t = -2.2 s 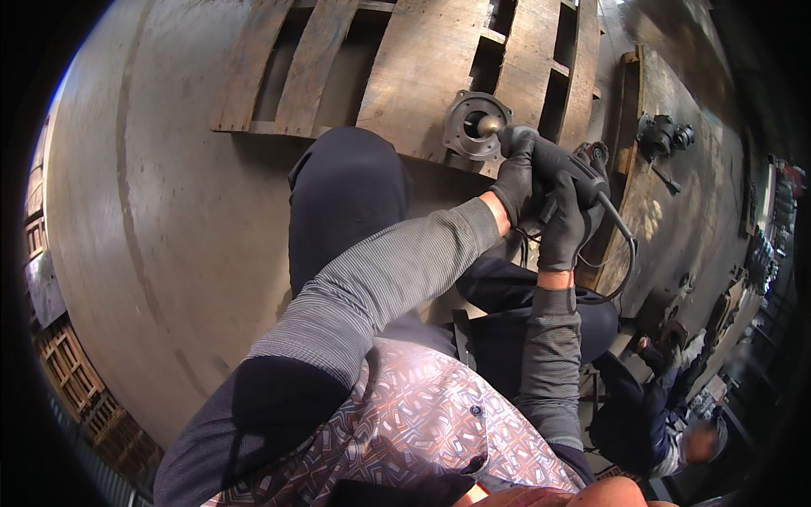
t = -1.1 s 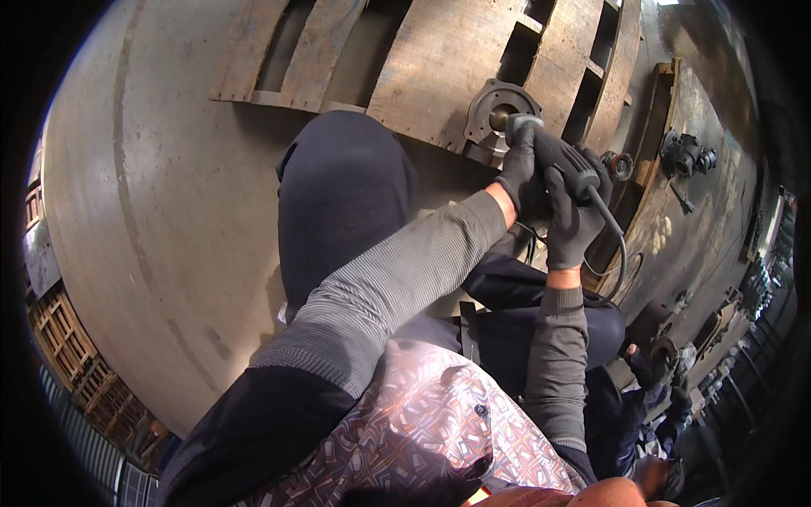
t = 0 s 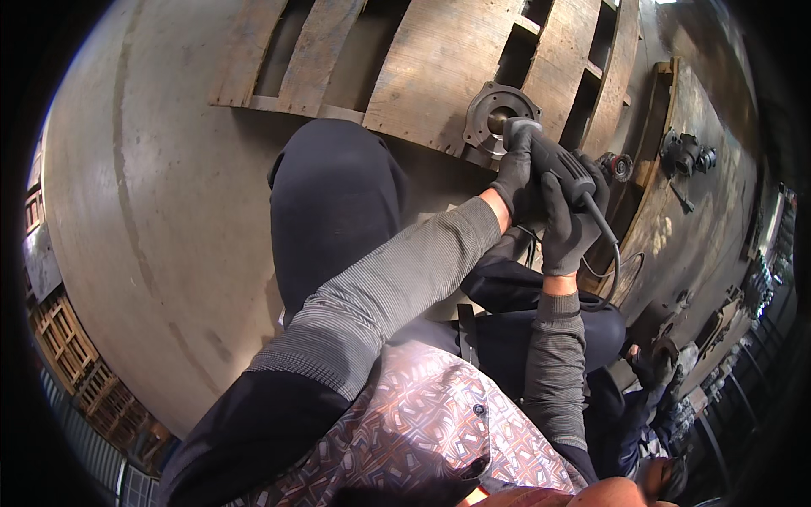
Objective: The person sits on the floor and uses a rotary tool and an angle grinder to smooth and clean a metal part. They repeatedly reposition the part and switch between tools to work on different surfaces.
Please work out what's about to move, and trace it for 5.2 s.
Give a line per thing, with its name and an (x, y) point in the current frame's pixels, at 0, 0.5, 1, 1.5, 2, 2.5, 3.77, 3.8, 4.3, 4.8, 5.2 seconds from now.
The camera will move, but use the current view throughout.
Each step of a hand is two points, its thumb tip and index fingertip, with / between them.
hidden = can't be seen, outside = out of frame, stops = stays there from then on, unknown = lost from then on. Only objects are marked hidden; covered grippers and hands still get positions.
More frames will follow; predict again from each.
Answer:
dark corded rotary tool with brass wire brush: (551, 158) (553, 157) (562, 157) (559, 157) (560, 157) (560, 159) (564, 168) (567, 169) (570, 168) (578, 174) (574, 174)
left hand: (523, 121)/(549, 137) (529, 123)/(554, 139) (542, 128)/(552, 132) (529, 122)/(554, 138) (527, 123)/(551, 136) (528, 124)/(548, 140) (545, 135)/(562, 163) (544, 136)/(562, 163) (553, 141)/(565, 169) stops
right hand: (550, 179)/(584, 159) (556, 176)/(590, 157) (567, 176)/(601, 159) (562, 173)/(598, 156) (548, 176)/(590, 154) (546, 180)/(590, 156) (570, 196)/(583, 177) (570, 195)/(583, 176) (571, 193)/(597, 176) (588, 196)/(604, 180) (578, 195)/(604, 179)

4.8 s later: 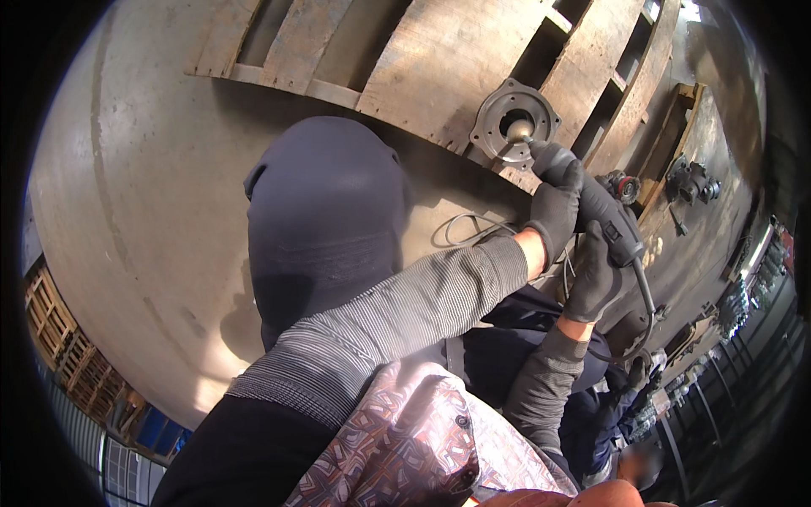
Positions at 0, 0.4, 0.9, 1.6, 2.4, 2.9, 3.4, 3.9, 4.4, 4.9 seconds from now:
dark corded rotary tool with brass wire brush: (589, 199) (585, 198) (584, 196) (585, 182) (574, 186) (572, 189) (575, 193) (578, 194) (578, 188) (558, 166)
left hand: (577, 162)/(571, 186) (569, 160)/(569, 188) (564, 155)/(572, 184) (562, 140)/(580, 165) (551, 144)/(565, 158) (550, 149)/(563, 166) (559, 157)/(569, 175) (560, 153)/(569, 172) (558, 151)/(569, 171) (537, 126)/(555, 147)
right hand: (598, 229)/(616, 213) (588, 227)/(616, 211) (588, 223)/(614, 207) (573, 214)/(626, 201) (563, 211)/(618, 195) (562, 216)/(617, 198) (565, 225)/(619, 206) (568, 220)/(620, 202) (566, 215)/(617, 199) (543, 190)/(592, 171)

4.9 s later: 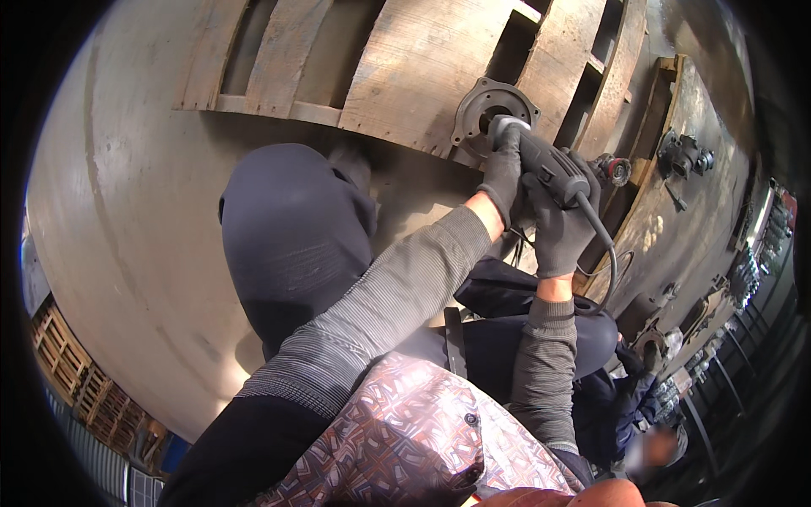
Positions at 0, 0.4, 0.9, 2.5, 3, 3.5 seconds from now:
dark corded rotary tool with brass wire brush: (541, 157) (551, 154) (571, 178) hidden hidden (681, 240)
round flanged metal housing: (494, 120) (494, 120) (494, 120) (457, 113) (473, 105) (487, 157)
left hand: (515, 121)/(538, 139) (523, 120)/(540, 135) (541, 138)/(561, 157) (470, 108)/(445, 83) (482, 100)/(466, 85) (492, 149)/(487, 145)
right hand: (527, 183)/(574, 157) (536, 181)/(587, 158) (560, 206)/(611, 184) unknown

